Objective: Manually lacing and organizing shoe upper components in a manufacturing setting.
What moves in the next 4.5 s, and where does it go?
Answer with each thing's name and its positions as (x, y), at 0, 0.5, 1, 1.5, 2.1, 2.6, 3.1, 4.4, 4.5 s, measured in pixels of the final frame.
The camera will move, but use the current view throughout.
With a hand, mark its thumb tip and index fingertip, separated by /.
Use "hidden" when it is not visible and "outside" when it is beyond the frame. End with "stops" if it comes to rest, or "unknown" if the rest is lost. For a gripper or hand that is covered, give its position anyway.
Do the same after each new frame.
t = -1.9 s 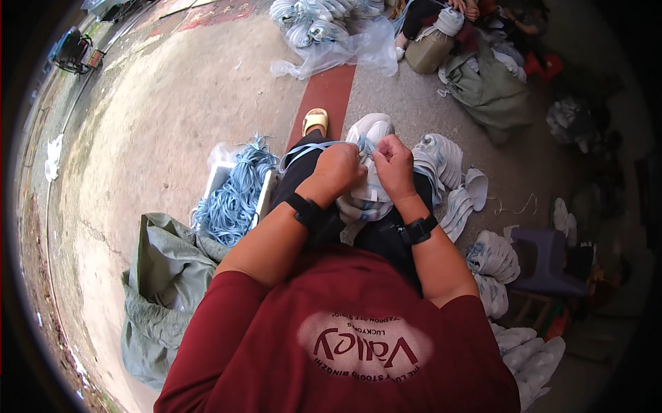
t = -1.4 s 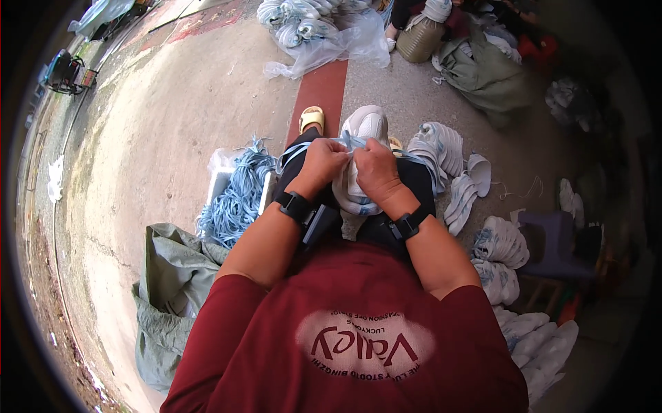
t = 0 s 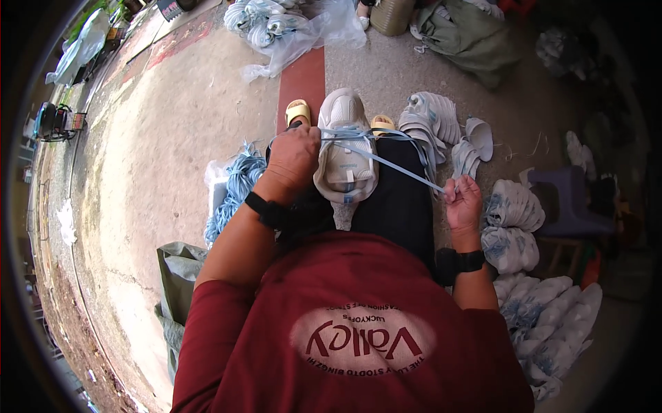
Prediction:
left hand: (309, 143)/(310, 141) (211, 204)/(210, 198) (323, 137)/(324, 131) (328, 134)/(328, 139) (285, 137)/(278, 144) (270, 151)/(264, 150) (181, 236)/(183, 235) (315, 147)/(316, 150) (315, 146)/(315, 149)
right hand: (462, 178)/(461, 191) (469, 191)/(470, 191) (372, 132)/(371, 134) (370, 134)/(372, 142) (420, 142)/(429, 140) (439, 161)/(443, 156) (518, 222)/(516, 227) (365, 138)/(371, 141) (365, 138)/(370, 140)

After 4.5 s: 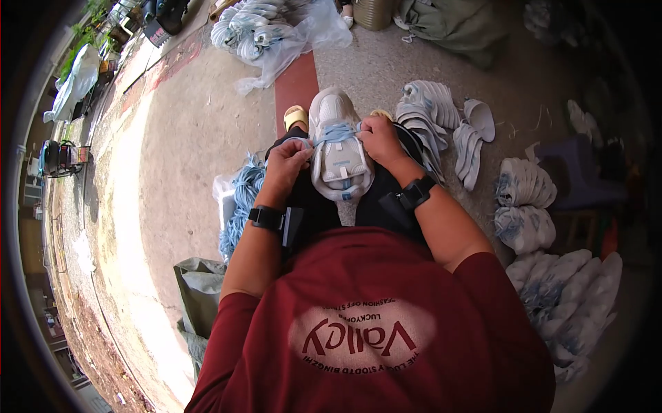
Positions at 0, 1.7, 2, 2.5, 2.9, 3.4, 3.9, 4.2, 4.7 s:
left hand: (310, 148)/(311, 151) (323, 139)/(320, 136) (328, 146)/(323, 144) (322, 148)/(323, 148) (321, 150)/(319, 141) (333, 156)/(331, 154) (330, 151)/(329, 149) stops
right hand: (358, 133)/(364, 135) (340, 146)/(334, 141) (340, 143)/(333, 140) (331, 151)/(331, 150) (348, 150)/(352, 153) (352, 148)/(346, 142) (354, 142)/(351, 141) (361, 160)/(358, 161) (379, 148)/(378, 149)

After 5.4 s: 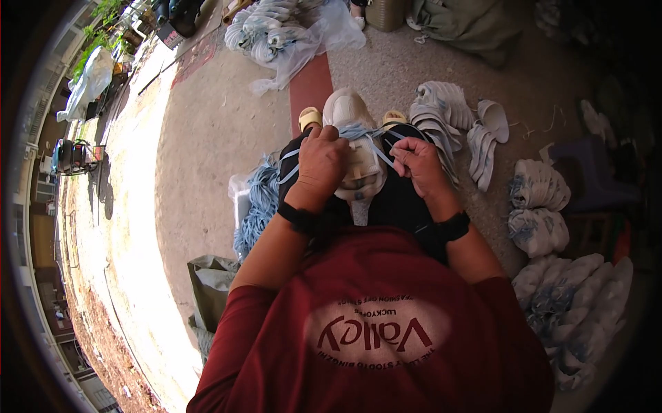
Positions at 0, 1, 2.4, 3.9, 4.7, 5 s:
left hand: (346, 150)/(345, 146) (377, 193)/(378, 190) (346, 150)/(345, 152) (283, 165)/(278, 155) (346, 129)/(344, 134) (330, 133)/(328, 132)
right hand: (394, 149)/(393, 151) (372, 146)/(373, 146) (365, 146)/(365, 146) (441, 143)/(441, 140) (373, 144)/(376, 143) (368, 142)/(376, 144)

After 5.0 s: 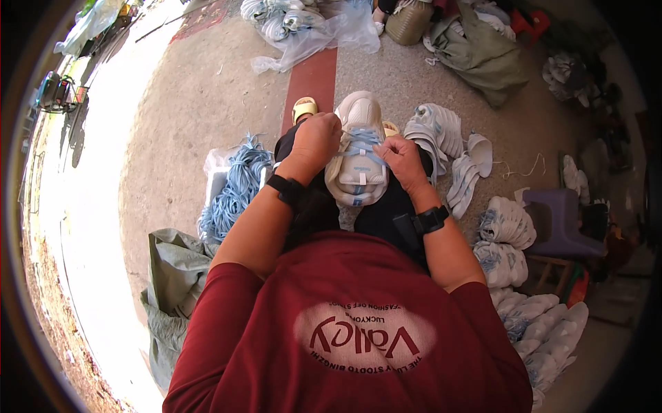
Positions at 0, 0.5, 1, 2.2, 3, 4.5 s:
left hand: (338, 131)/(336, 130) (349, 135)/(344, 142) (299, 138)/(294, 139) (297, 177)/(294, 175) (303, 179)/(300, 175) (191, 198)/(192, 200)
right hand: (375, 150)/(381, 153) (381, 139)/(386, 150) (435, 155)/(439, 152) (374, 149)/(371, 144) (374, 140)/(376, 137) (486, 197)/(484, 199)

